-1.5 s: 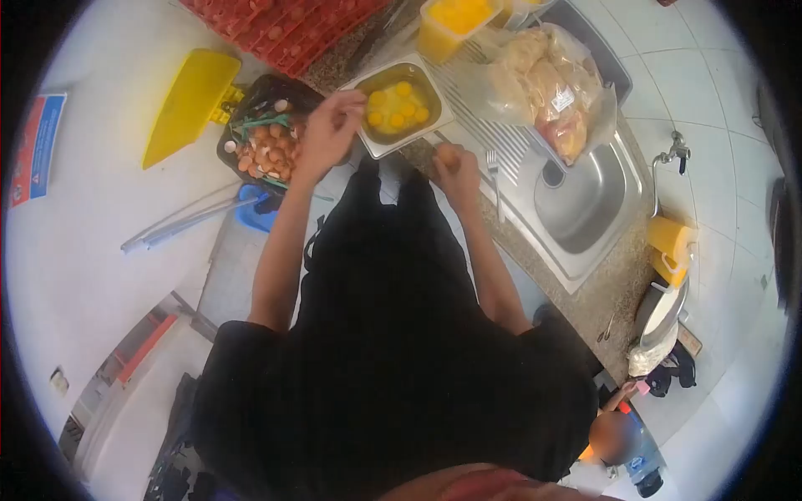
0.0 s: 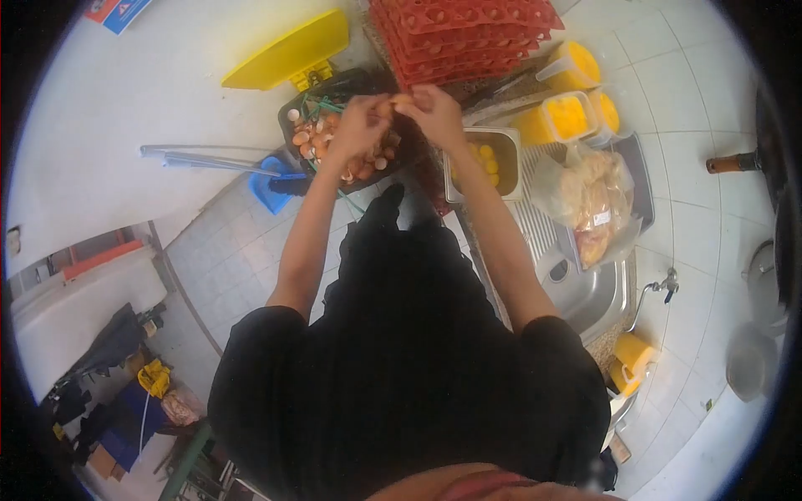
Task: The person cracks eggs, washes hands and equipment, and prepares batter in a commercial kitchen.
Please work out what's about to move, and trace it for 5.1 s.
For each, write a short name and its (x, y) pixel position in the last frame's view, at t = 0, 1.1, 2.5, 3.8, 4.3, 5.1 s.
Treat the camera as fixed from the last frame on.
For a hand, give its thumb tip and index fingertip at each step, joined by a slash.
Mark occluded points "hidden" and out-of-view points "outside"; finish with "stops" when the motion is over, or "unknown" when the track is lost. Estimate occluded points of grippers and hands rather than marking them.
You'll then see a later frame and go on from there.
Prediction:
brown egg: hidden hidden (517, 174) (371, 85) hidden hidden
left hand: (385, 119)/(385, 96) (337, 159)/(335, 149) (509, 180)/(517, 165) (341, 143)/(337, 123) (339, 160)/(327, 139) (403, 159)/(402, 141)
right hand: (401, 110)/(415, 96) outside (516, 183)/(521, 167) (370, 101)/(380, 82) outside (503, 228)/(518, 220)

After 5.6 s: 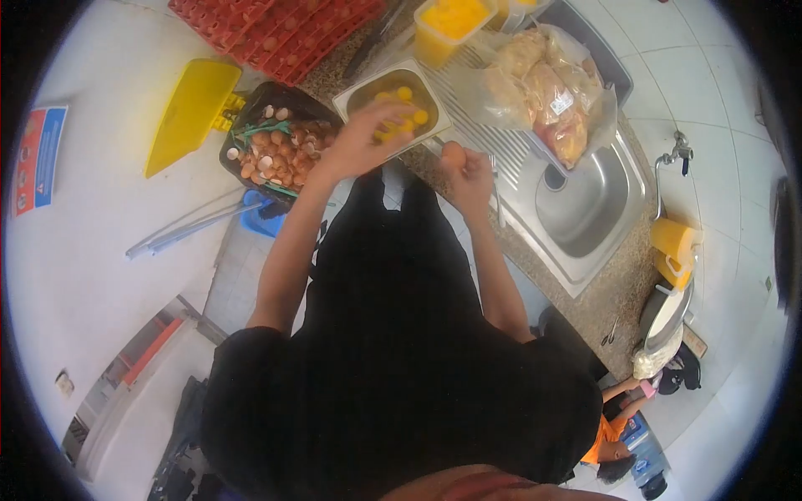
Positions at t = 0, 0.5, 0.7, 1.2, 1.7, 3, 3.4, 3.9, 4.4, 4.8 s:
square stainless steel pan: (393, 108) (393, 108) (393, 108) (393, 108) (393, 108) (430, 129) (581, 23) outside outside outside
brown egg: (452, 154) (406, 94) (399, 92) (390, 93) (274, 155) hidden hidden hidden hidden hidden
left hand: (407, 137)/(414, 112) (406, 106)/(411, 84) (397, 104)/(401, 81) (382, 109)/(391, 82) (261, 158)/(271, 151) (316, 137)/(345, 126) (279, 136)/(293, 128) (273, 224)/(280, 220) (300, 264)/(306, 267) (289, 246)/(294, 245)
right hand: (448, 159)/(457, 153) (413, 104)/(417, 85) (402, 103)/(404, 83) (409, 109)/(400, 83) (275, 165)/(269, 137) (490, 148)/(477, 149) (642, 46)/(626, 55) outside outside outside

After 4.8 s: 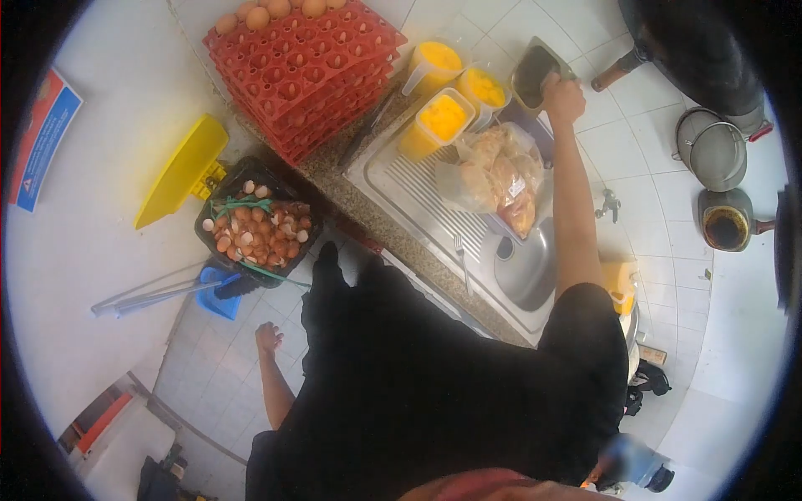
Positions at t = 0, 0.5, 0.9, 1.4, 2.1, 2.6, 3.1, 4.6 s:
square stainless steel pan: (540, 75) (540, 99) (537, 110) (401, 218) (398, 212) stops
right hand: (553, 75)/(562, 87) (561, 119)/(554, 116) (562, 149)/(552, 144) (434, 231)/(425, 232) (399, 173)/(415, 172) unknown

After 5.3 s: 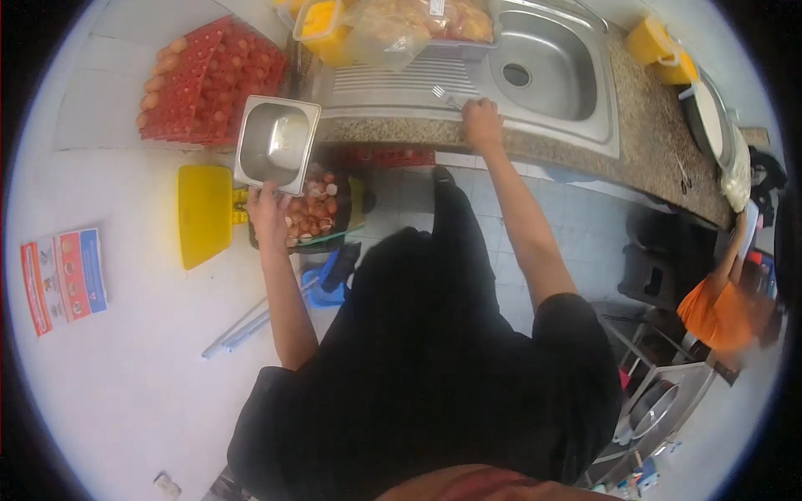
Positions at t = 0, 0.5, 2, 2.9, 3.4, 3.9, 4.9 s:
square stainless steel pan: (277, 144) (399, 240) (589, 467) (597, 460) stops
metal fork: (461, 104) (493, 263) hidden hidden hidden hidden hidden
left hand: (273, 182)/(271, 181) (374, 274)/(367, 261) (585, 464)/(586, 458) (607, 466)/(603, 466) (626, 426)/(624, 427) (614, 436)/(613, 437) (617, 451)/(616, 448)
right hand: (466, 116)/(472, 110) (500, 263)/(493, 263) (583, 470)/(581, 471) (625, 457)/(624, 455) (632, 445)/(631, 443) (624, 454)/(625, 451) (610, 436)/(610, 437)

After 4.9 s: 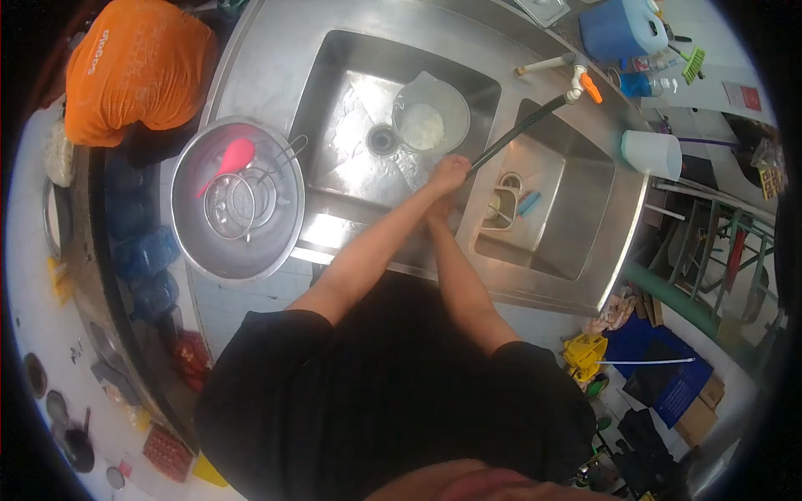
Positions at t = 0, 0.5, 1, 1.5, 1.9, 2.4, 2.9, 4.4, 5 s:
dark green hose: (515, 130) (511, 131) (508, 130) (504, 124) (501, 127) (503, 115) stops
translucent plastic jug: (431, 114) (431, 114) (431, 114) (431, 114) (431, 114) (431, 114) (431, 114) (401, 104) (403, 104)
left hand: (470, 166)/(467, 164) (460, 165)/(464, 162) (442, 162)/(452, 167) (451, 164)/(443, 153) (456, 172)/(446, 160) (457, 185)/(451, 162) (415, 155)/(434, 156) (434, 143)/(436, 149) (423, 172)/(419, 172)
right hand: (423, 188)/(434, 180) (453, 180)/(448, 174) (466, 163)/(458, 161) (577, 86)/(590, 95) (569, 81)/(577, 99) (418, 139)/(467, 133) (437, 172)/(439, 172) (447, 160)/(437, 158) (392, 168)/(396, 170)

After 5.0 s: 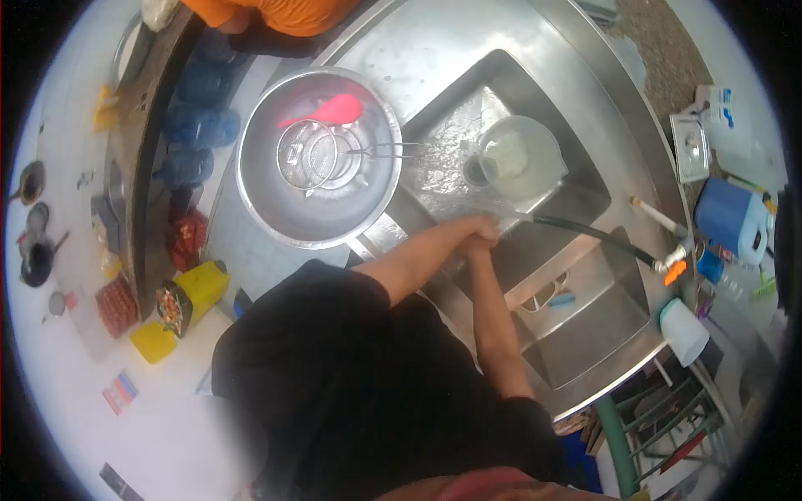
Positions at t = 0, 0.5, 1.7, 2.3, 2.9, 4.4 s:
orange tap handle: (675, 272) (675, 272) (675, 272) (675, 272) (677, 272) (657, 331)
left hand: (497, 225)/(493, 221) (492, 188)/(501, 191) (501, 190)/(508, 193) (482, 197)/(480, 194) (473, 226)/(473, 229) (382, 329)/(361, 322)
right hand: (474, 209)/(477, 211) (484, 182)/(484, 185) (482, 198)/(479, 195) (530, 229)/(526, 235) (669, 278)/(677, 263) (414, 275)/(429, 248)

